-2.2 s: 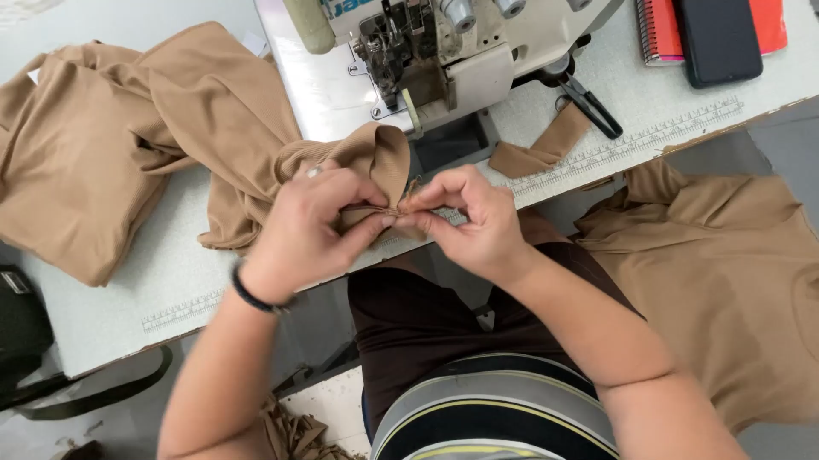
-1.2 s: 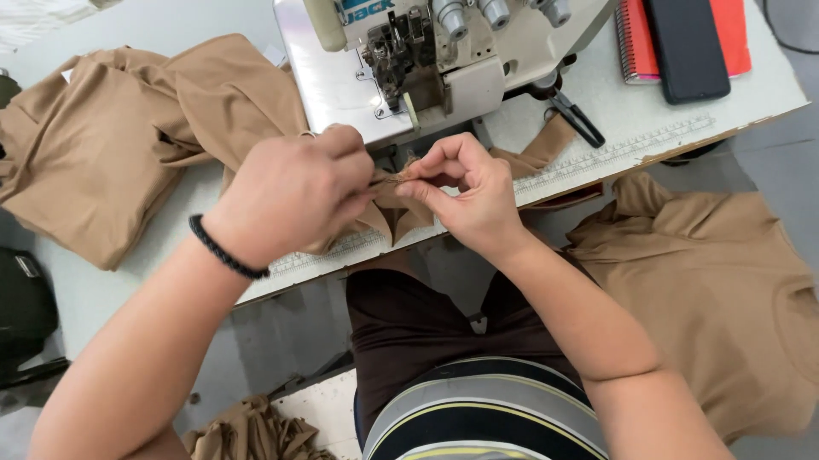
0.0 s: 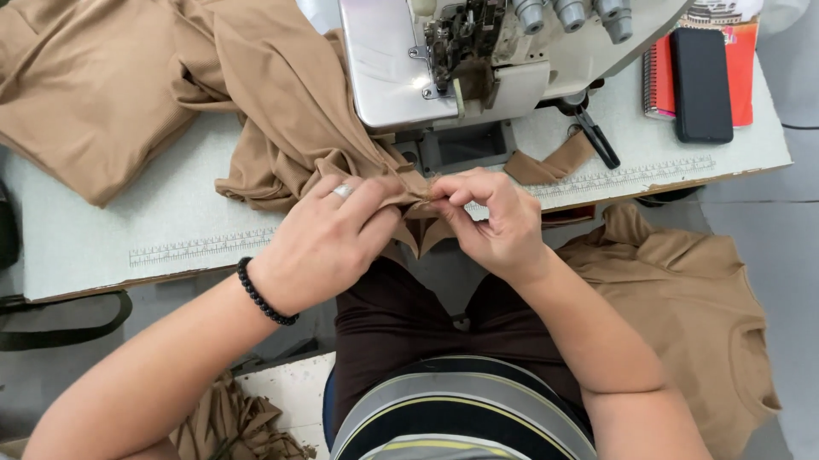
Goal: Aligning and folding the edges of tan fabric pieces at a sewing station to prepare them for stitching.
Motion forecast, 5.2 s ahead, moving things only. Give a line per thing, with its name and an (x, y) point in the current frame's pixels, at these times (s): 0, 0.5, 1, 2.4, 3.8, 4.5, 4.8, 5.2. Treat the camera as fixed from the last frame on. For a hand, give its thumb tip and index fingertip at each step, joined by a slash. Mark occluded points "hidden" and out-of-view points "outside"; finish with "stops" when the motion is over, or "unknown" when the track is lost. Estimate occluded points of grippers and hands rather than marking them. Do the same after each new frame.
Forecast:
tan garment: (307, 134) (308, 132) (303, 112) (289, 109) (314, 128) (313, 132) (315, 134) (317, 95)
left hand: (390, 215)/(386, 219) (373, 203)/(377, 205) (406, 70)/(415, 71) (403, 28)/(398, 8) (362, 24)/(380, 8) (365, 77)/(390, 23) (326, 34)/(373, 3) (417, 128)/(412, 78)
right hand: (438, 198)/(455, 198) (425, 205)/(444, 206) (454, 108)/(446, 109) (448, 87)/(472, 91) (422, 94)/(403, 64) (391, 112)/(418, 103) (418, 120)/(411, 126) (417, 170)/(424, 170)

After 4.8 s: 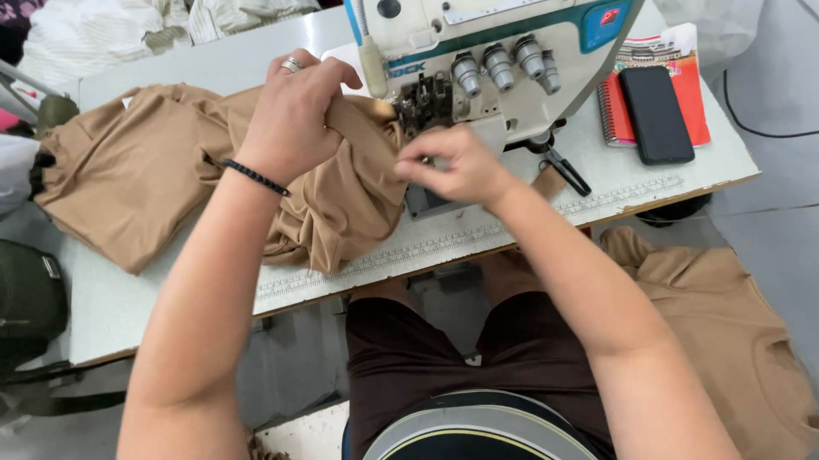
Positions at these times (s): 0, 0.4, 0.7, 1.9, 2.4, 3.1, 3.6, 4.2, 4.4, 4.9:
tan garment: (314, 192) (312, 161) (323, 161) (279, 159) (283, 172) (277, 153) (281, 153) (301, 146) (306, 146) (322, 142)
left hand: (318, 114)/(352, 87) (399, 178)/(391, 138) (400, 173)/(392, 142) (357, 148)/(328, 75) (382, 144)/(364, 90) (374, 215)/(374, 201) (398, 211)/(375, 198) (424, 210)/(412, 204) (433, 225)/(414, 220) (426, 214)/(420, 202)
right hand: (397, 171)/(393, 177) (398, 212)/(404, 211) (421, 213)/(417, 219) (397, 184)/(419, 132) (406, 175)/(446, 178) (443, 181)/(463, 180) (428, 193)/(448, 192) (421, 222)/(443, 203) (417, 221)/(442, 197) (416, 233)/(436, 175)

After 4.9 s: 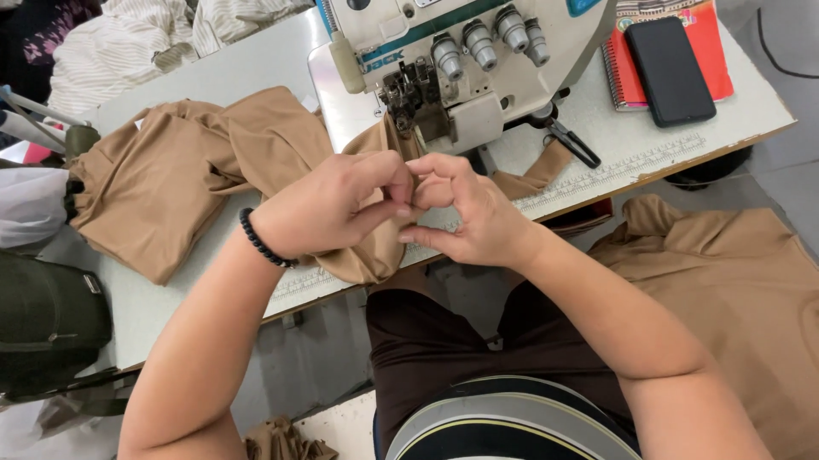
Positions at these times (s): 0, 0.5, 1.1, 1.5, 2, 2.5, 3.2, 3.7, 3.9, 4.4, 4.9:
tan garment: (294, 153) (303, 162) (323, 179) (330, 174) (331, 171) (324, 168) (317, 171) (300, 172) (281, 158) (316, 210) (317, 198)
left hand: (407, 213)/(400, 202) (429, 224)/(409, 214) (407, 250)/(392, 257) (412, 249)/(396, 253) (423, 248)/(407, 253) (421, 247)/(396, 252) (423, 236)/(413, 234) (410, 187)/(411, 180) (379, 195)/(363, 172) (374, 147)/(408, 131) (345, 143)/(357, 146)
right hand: (401, 233)/(413, 173) (406, 240)/(417, 194) (421, 181)/(431, 173) (418, 184)/(418, 178) (416, 175)/(413, 175) (413, 179)/(419, 186) (420, 186)/(436, 183) (408, 194)/(414, 166) (413, 184)/(427, 168) (405, 225)/(418, 197) (428, 195)/(436, 177)

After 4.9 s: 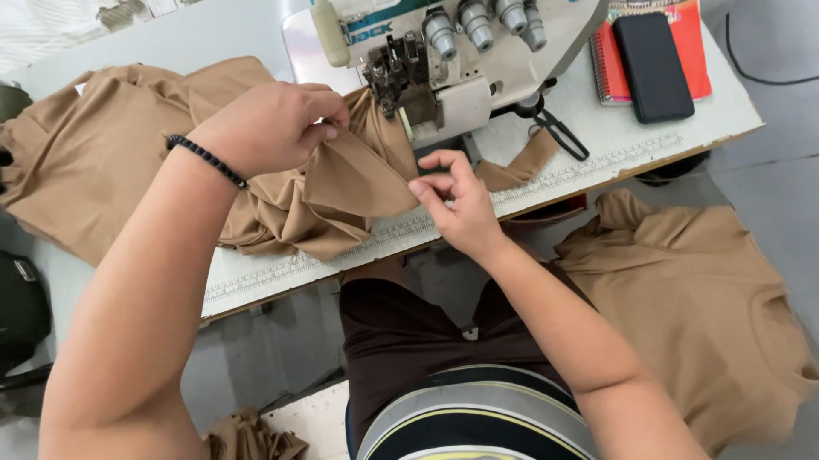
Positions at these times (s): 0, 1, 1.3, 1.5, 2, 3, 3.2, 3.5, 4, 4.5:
tan garment: (294, 185) (297, 187) (300, 182) (303, 179) (282, 130) (279, 165) (292, 161) (292, 159) (286, 156) (275, 157)
left hand: (326, 127)/(339, 130) (342, 144)/(332, 139) (353, 136)/(336, 141) (350, 131)/(334, 139) (369, 178)/(362, 168) (389, 240)/(388, 245) (390, 241)/(392, 243) (408, 243)/(407, 240) (398, 195)/(400, 190) (404, 200)/(406, 205)
right hand: (415, 186)/(423, 167) (394, 191)/(403, 178) (395, 201)/(404, 180) (395, 196)/(415, 186) (412, 224)/(434, 236) (422, 179)/(445, 170) (409, 181)/(434, 170) (405, 162)/(431, 150) (397, 149)/(425, 137) (395, 164)/(422, 155)

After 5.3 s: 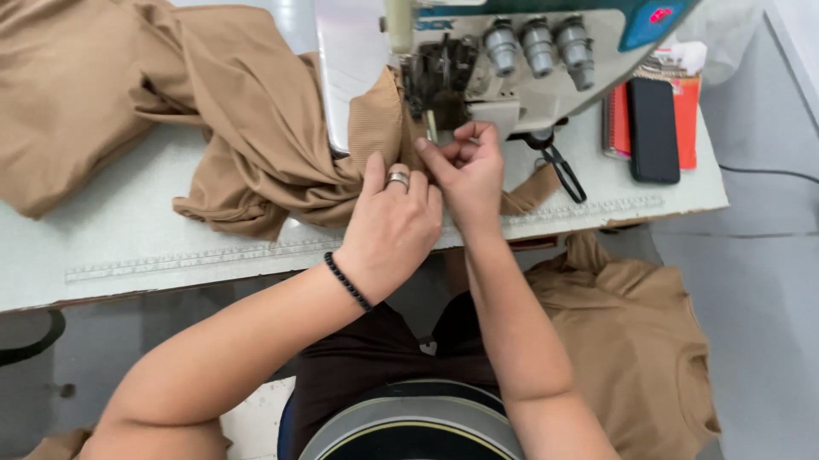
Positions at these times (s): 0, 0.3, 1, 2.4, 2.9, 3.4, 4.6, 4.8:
tan garment: (275, 134) (263, 142) (263, 141) (246, 125) (257, 118) (272, 167) (157, 200) (252, 225)
black thread snips: (564, 174) (564, 174) (568, 169) (519, 169) (539, 180) stops
left hand: (424, 198)/(424, 193) (420, 189)/(423, 175) (431, 147)/(422, 141) (366, 196)/(370, 191) (327, 155)/(344, 135) (333, 191)/(331, 216) (40, 128)/(7, 53) (272, 94)/(279, 108)
right hand: (422, 142)/(456, 135) (421, 149)/(421, 142) (566, 171)/(589, 159) (498, 170)/(514, 155) (406, 184)/(413, 193) (419, 211)/(413, 209) (305, 212)/(309, 179) (273, 169)/(306, 87)

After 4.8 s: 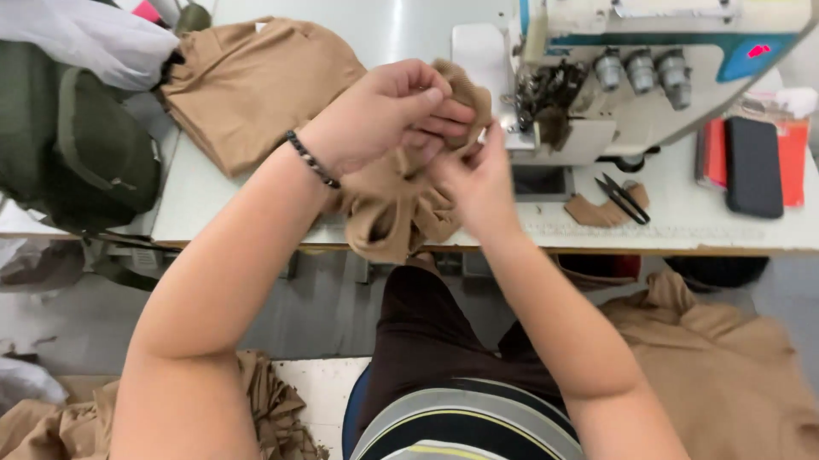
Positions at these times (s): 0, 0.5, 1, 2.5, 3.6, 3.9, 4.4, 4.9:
tan garment: (403, 185) (397, 189) (385, 195) (457, 165) (400, 170) (389, 168) (392, 164) (388, 159)
left hand: (445, 93)/(446, 102) (386, 231)/(364, 166) (284, 178)/(294, 179) (342, 159)/(340, 153) (471, 225)/(474, 226) (449, 190)/(451, 198) (485, 116)/(488, 111) (499, 102)/(490, 96)
right hand: (426, 147)/(454, 98) (506, 203)/(539, 168) (452, 205)/(440, 218) (576, 169)/(567, 168) (486, 229)/(527, 230) (513, 231)/(526, 203) (498, 192)/(486, 176) (509, 183)/(506, 168)

